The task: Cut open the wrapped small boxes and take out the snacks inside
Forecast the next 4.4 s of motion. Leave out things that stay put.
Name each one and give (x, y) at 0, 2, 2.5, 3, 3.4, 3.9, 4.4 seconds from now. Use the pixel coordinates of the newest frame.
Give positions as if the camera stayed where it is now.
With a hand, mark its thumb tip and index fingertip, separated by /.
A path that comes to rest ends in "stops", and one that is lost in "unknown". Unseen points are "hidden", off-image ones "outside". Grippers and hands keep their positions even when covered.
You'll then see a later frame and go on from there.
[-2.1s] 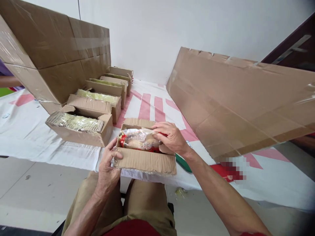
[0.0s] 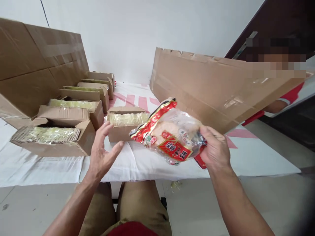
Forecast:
red and clear snack bag: (170, 133) (87, 164) (81, 175) (84, 183) (92, 169) (65, 176) (64, 172)
left hand: (121, 141)/(112, 125) (65, 170)/(55, 156) (66, 174)/(42, 160) (64, 181)/(48, 171) (57, 178)/(55, 161) (29, 187)/(33, 177) (30, 188)/(28, 175)
right hand: (199, 126)/(197, 129) (119, 157)/(118, 149) (125, 159)/(121, 146) (131, 162)/(127, 146) (118, 170)/(119, 164) unknown

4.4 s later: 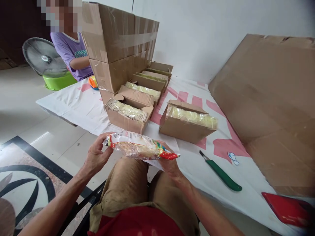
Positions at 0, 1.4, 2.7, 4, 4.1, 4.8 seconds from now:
small cardboard box with yellowish tape: (188, 123) (188, 123) (188, 123) (178, 150) (179, 151) (131, 120)
red and clear snack bag: (139, 146) (128, 121) (143, 103) stops
left hand: (113, 145)/(113, 136) (122, 135)/(112, 128) (156, 136)/(152, 126) (157, 148)/(147, 134) (158, 150)/(149, 137) (114, 123)/(110, 120)
right hand: (152, 150)/(152, 144) (136, 139)/(138, 138) (208, 149)/(204, 144) (243, 162)/(224, 145) (230, 163)/(217, 146) (156, 128)/(153, 114)

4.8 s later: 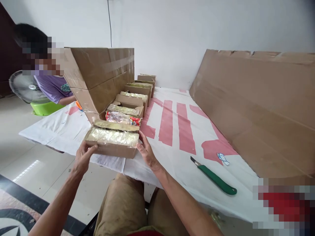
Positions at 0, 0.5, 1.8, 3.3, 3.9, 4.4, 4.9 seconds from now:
left hand: (97, 144)/(95, 141) (106, 146)/(100, 141) (106, 148)/(97, 142) (141, 178)/(145, 169) (141, 179)/(144, 169) (141, 179)/(144, 169) (116, 201)/(127, 185)
right hand: (137, 143)/(136, 129) (131, 162)/(133, 146) (135, 162)/(132, 164) (168, 167)/(167, 156) (169, 165)/(168, 157) (169, 165)/(168, 157) (126, 176)/(120, 168)

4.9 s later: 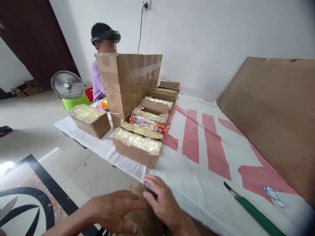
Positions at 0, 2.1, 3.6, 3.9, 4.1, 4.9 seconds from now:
small cardboard box with yellowish tape: (138, 144) (138, 144) (154, 122) (153, 119) (153, 119) (151, 121)
red and clear snack bag: (148, 125) (148, 125) (159, 106) (158, 104) (157, 107) (157, 107)
small cardboard box with yellowish tape: (90, 120) outside hidden hidden hidden (207, 178)
left hand: (138, 219)/(150, 203) (190, 184)/(179, 180) (159, 133)/(140, 122) (158, 127)/(141, 118) unknown

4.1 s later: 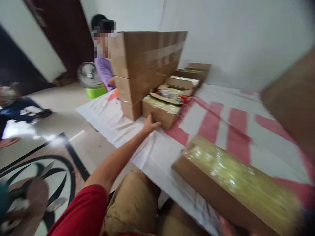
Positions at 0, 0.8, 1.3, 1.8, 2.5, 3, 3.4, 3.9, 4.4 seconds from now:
small cardboard box with yellowish tape: hidden (216, 183) (195, 179) (205, 183) (203, 183) (193, 177) (198, 179) (203, 183) (201, 182)
green utility knife: outside outside outside outside (257, 210) (202, 172) (214, 177) (279, 211) outside

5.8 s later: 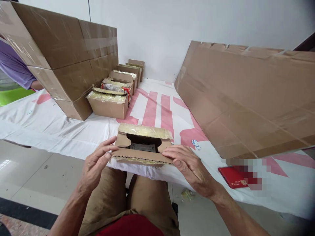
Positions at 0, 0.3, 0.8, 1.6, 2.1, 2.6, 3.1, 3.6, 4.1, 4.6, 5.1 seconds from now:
small cardboard box with yellowish tape: (143, 146) (147, 148) (148, 145) (149, 129) (149, 131) (151, 124) stops
green and white drink carton: (143, 147) (143, 147) (143, 147) (142, 130) (144, 116) (134, 172) (117, 162) (33, 129) (96, 128) (106, 116) (103, 117)
left hand: (109, 154)/(113, 150) (114, 157)/(115, 158) (117, 148)/(121, 140) (125, 133)/(128, 127) (123, 130)/(126, 127) (123, 170)/(125, 140) (108, 167)/(108, 146) (8, 146)/(10, 96) (87, 131)/(88, 123) (101, 116)/(99, 113) (103, 144)/(106, 140)
right hand: (173, 160)/(160, 156) (162, 144)/(158, 132) (161, 134)/(160, 122) (147, 133)/(143, 133) (150, 121)/(146, 115) (141, 178)/(127, 148) (140, 169)/(144, 135) (101, 150)/(114, 111) (108, 134)/(109, 124) (114, 121)/(115, 118) (122, 147)/(115, 143)

